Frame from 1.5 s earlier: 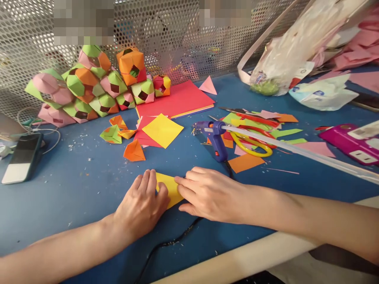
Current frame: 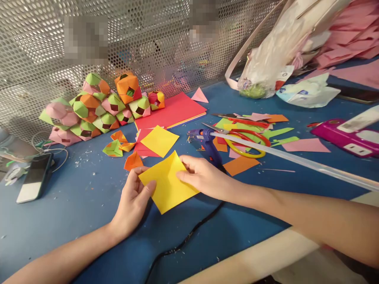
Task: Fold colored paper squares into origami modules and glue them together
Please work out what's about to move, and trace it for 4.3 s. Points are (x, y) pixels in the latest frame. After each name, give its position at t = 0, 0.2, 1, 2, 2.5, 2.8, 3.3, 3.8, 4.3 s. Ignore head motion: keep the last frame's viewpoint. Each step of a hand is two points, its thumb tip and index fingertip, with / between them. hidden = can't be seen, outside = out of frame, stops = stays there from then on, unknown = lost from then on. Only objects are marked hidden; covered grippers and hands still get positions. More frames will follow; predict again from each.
yellow origami paper square: (168, 183) (173, 185) (173, 198) (170, 201) (174, 188) (176, 187) stops
left hand: (154, 181)/(151, 174) (153, 178)/(151, 172) (152, 182)/(156, 175) (150, 181)/(156, 177) (152, 184)/(158, 178) (150, 183)/(156, 184) stops
right hand: (177, 175)/(179, 176) (185, 175)/(191, 173) (182, 188)/(172, 193) (180, 191)/(175, 194) (183, 185)/(179, 188) (185, 184)/(185, 188) (190, 184)/(194, 189) (192, 185)/(196, 191) (192, 185)/(198, 191)

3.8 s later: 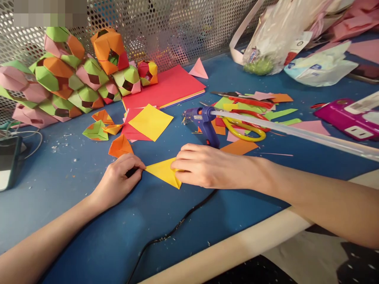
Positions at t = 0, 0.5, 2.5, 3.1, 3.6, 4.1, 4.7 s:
left hand: (140, 169)/(146, 172) (139, 169)/(146, 172) (180, 210)/(166, 186) (164, 193)/(160, 181) (183, 222)/(175, 184) (185, 226)/(176, 184) (181, 213)/(178, 182)

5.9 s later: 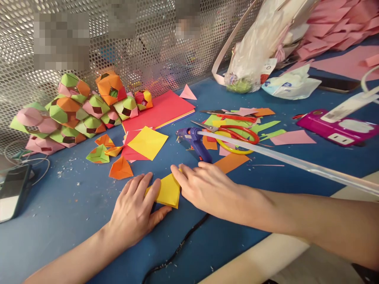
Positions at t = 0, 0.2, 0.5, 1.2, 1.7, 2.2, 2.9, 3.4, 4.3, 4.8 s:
yellow origami paper square: (168, 191) (168, 191) (154, 182) (163, 190) (158, 203) (166, 197) (164, 200) (163, 200) (168, 199) (158, 197)
left hand: (168, 207)/(159, 183) (157, 196)/(161, 189) (144, 183)/(143, 185) (144, 186)/(147, 183) (138, 187)/(145, 184) (139, 191)/(147, 189) (135, 192)/(146, 191) (137, 193)/(147, 195) (155, 207)/(154, 199) (147, 189)/(147, 191)
right hand: (192, 184)/(175, 169) (187, 180)/(169, 164) (165, 177)/(168, 142) (172, 180)/(157, 154) (172, 195)/(151, 188) (172, 181)/(164, 186) (175, 194)/(174, 201) (181, 196)/(177, 204) (188, 187)/(193, 197) (168, 182)/(157, 170)

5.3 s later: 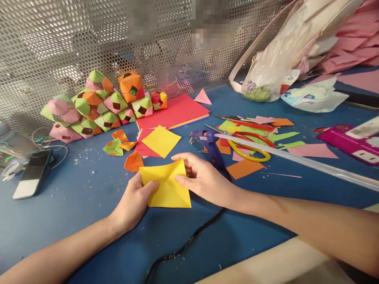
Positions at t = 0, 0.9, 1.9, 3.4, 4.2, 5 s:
yellow origami paper square: (167, 185) (175, 199) (171, 206) (174, 207) (176, 201) (175, 198)
left hand: (161, 180)/(164, 168) (159, 189)/(169, 183) (168, 187)/(166, 194) (173, 195)/(172, 192) (169, 198)/(172, 188) (156, 198)/(177, 181)
right hand: (178, 177)/(172, 162) (179, 179)/(168, 165) (177, 186)/(181, 191) (184, 197)/(177, 199) (179, 185)/(181, 193) (180, 183)/(181, 192)

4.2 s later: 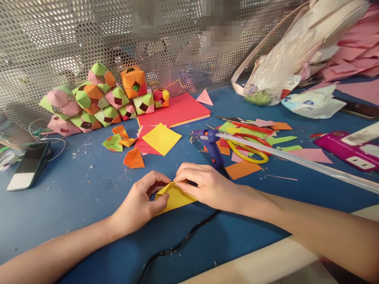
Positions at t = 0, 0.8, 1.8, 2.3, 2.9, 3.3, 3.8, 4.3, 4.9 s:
yellow origami paper square: (175, 197) (174, 194) (170, 191) (171, 197) (172, 197) (171, 201) (173, 204) (171, 205) (176, 192)
left hand: (168, 194)/(171, 184) (155, 194)/(176, 178) (164, 180)/(167, 180) (168, 180)/(174, 181) (169, 184)/(172, 185) (168, 186)/(167, 190) (169, 192)/(172, 194) (169, 192)/(175, 193) (164, 182)/(172, 177)
right hand: (179, 182)/(180, 189) (180, 180)/(180, 189) (176, 181)/(174, 176) (176, 180)/(174, 180) (182, 177)/(178, 183) (180, 177)/(173, 185) (175, 186)/(175, 190) (174, 189)/(173, 192) (181, 176)/(180, 182)

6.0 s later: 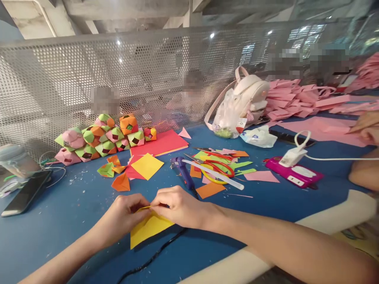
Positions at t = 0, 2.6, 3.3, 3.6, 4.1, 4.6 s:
yellow origami paper square: (149, 226) (143, 200) (140, 207) (140, 205) (145, 210) (144, 212)
left hand: (148, 210)/(149, 216) (138, 199)/(131, 201) (139, 197)/(139, 200) (139, 196)/(135, 202) (144, 201)/(146, 200) (142, 198)/(146, 202)
right hand: (152, 209)/(153, 214) (137, 185)/(133, 179) (143, 190)/(140, 195) (143, 191)/(140, 192) (144, 194)/(141, 191) (147, 193)/(144, 197)

